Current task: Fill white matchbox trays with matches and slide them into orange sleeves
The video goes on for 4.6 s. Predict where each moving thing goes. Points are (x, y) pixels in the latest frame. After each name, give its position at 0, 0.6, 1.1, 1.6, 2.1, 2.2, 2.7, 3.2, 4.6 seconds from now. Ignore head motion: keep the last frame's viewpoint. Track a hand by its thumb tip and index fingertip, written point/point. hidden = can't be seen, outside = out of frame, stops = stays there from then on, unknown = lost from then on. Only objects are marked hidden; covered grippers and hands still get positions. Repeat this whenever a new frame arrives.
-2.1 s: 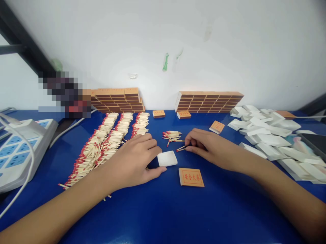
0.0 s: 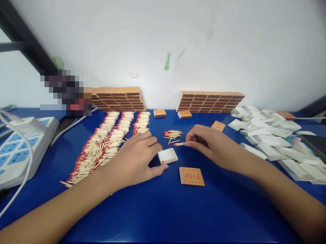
red-tipped match: (179, 144) (169, 159) (169, 159) (169, 159) hidden hidden hidden hidden hidden
red-tipped match: (175, 140) (175, 140) (175, 140) (176, 146) (167, 152) (167, 153) (167, 153) (167, 153) hidden
red-tipped match: (170, 141) (170, 141) (170, 141) (170, 141) (170, 141) (170, 141) (171, 141) (171, 144) (167, 157)
right hand: (185, 142)/(189, 146) (177, 153)/(178, 156) (181, 143)/(181, 143) (182, 144)/(182, 147) (176, 150)/(177, 154) (176, 146)/(172, 147) (174, 141)/(177, 144) (175, 142)/(177, 145) (178, 143)/(176, 143)

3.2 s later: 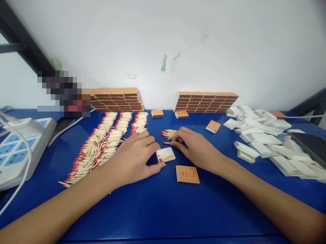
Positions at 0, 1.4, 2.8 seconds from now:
red-tipped match: (168, 143) (165, 156) hidden
right hand: (173, 142)/(175, 144) (175, 142)/(173, 142) (179, 139)/(180, 138)

